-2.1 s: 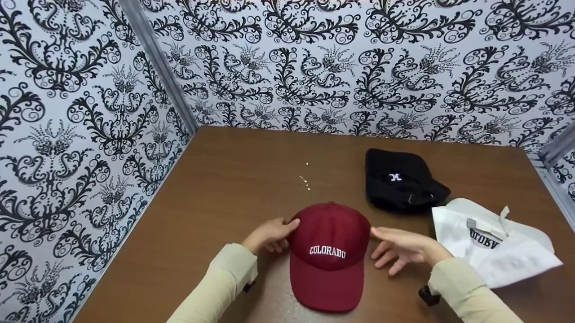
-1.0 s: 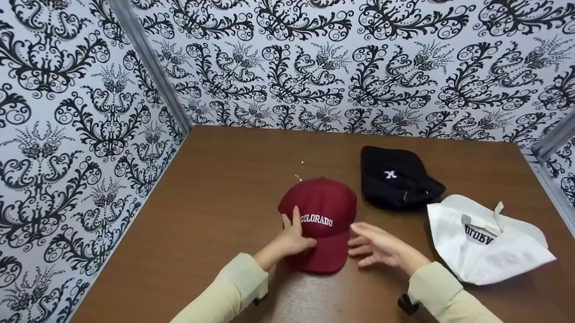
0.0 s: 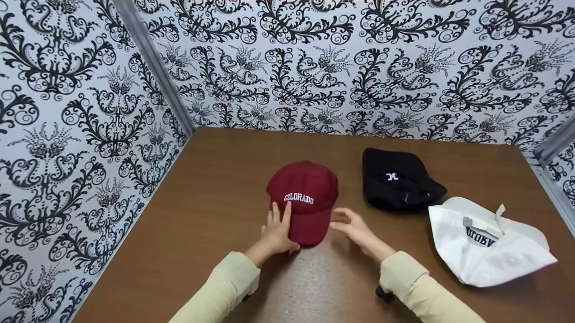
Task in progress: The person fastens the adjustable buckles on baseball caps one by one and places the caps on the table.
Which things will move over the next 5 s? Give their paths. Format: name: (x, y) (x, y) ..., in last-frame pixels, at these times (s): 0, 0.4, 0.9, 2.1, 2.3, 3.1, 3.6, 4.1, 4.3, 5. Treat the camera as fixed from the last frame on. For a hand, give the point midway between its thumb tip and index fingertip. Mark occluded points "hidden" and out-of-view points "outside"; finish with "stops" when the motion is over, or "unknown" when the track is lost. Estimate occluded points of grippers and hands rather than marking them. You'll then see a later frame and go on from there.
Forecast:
red Colorado baseball cap: (301, 202) (301, 201) (289, 193) stops
black baseball cap with white logo: (399, 180) (399, 180) (398, 180) (392, 188) (390, 192) (383, 205) (379, 211) (367, 216) (364, 219) (362, 231)
left hand: (297, 226) (316, 241) (301, 230) (302, 230) (302, 229) (349, 220) (351, 228) (341, 230) (337, 230) (334, 224)
right hand: (335, 218) (382, 192) (418, 199) (390, 225) (382, 229) (370, 250) (364, 251) (379, 246) (381, 240) (380, 228)

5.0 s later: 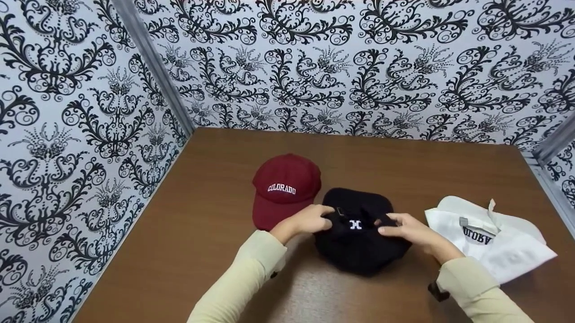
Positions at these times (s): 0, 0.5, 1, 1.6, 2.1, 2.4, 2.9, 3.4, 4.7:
left hand: (334, 224) (338, 224) (339, 224) (345, 232) (351, 229) (353, 229) (348, 233) (350, 231) (352, 229)
right hand: (379, 228) (363, 220) (364, 251) (377, 201) (368, 211) (368, 202) (367, 199) (364, 218) (358, 236)

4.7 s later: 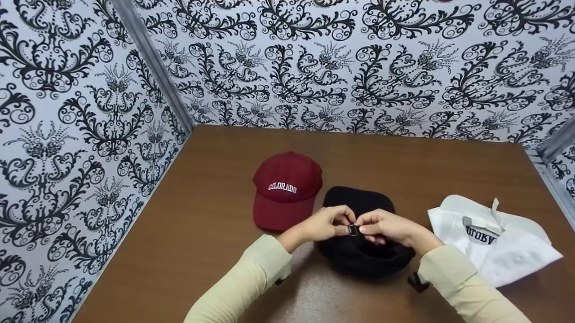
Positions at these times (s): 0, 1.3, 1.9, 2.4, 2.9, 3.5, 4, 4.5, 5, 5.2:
right hand: (360, 236) (362, 244) (360, 233) (363, 236) (361, 233) (374, 231) (365, 236) (369, 230) (368, 238) (362, 237)

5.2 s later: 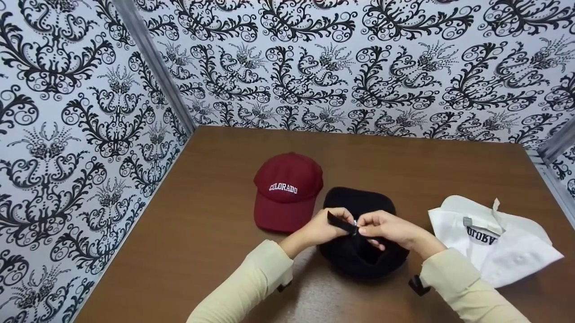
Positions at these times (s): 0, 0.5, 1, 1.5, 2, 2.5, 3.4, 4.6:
left hand: (353, 232) (352, 233) (354, 233) (349, 231) (343, 225) (348, 218) (358, 220) (361, 240)
right hand: (362, 237) (368, 238) (358, 230) (355, 234) (360, 237) (358, 226) (363, 219) (365, 227)

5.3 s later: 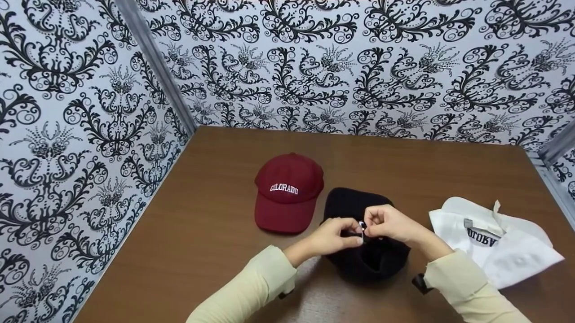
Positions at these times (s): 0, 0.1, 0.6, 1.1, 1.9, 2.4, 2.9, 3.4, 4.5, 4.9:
left hand: (363, 241) (363, 241) (362, 242) (362, 242) (363, 242) (355, 230) (358, 236) (360, 239) (358, 239) (351, 237)
right hand: (371, 234) (370, 234) (368, 235) (365, 236) (361, 235) (361, 234) (360, 234) (358, 233) (364, 242) (363, 243)

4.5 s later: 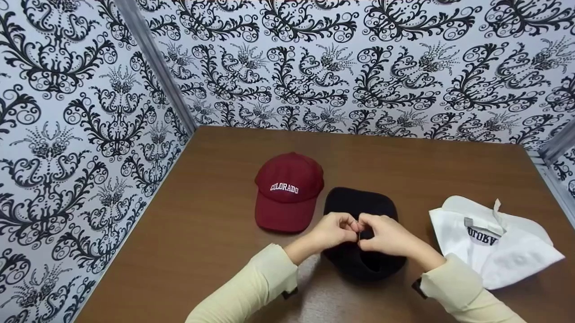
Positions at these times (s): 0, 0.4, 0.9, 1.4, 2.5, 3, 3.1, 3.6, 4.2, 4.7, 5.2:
left hand: (358, 238) (351, 236) (352, 234) (354, 241) (351, 241) (342, 237) (340, 236) (337, 235) (332, 230) (326, 229) (324, 237)
right hand: (364, 241) (363, 242) (358, 238) (360, 229) (360, 233) (365, 234) (365, 234) (364, 238) (362, 237) (368, 231) (393, 256)

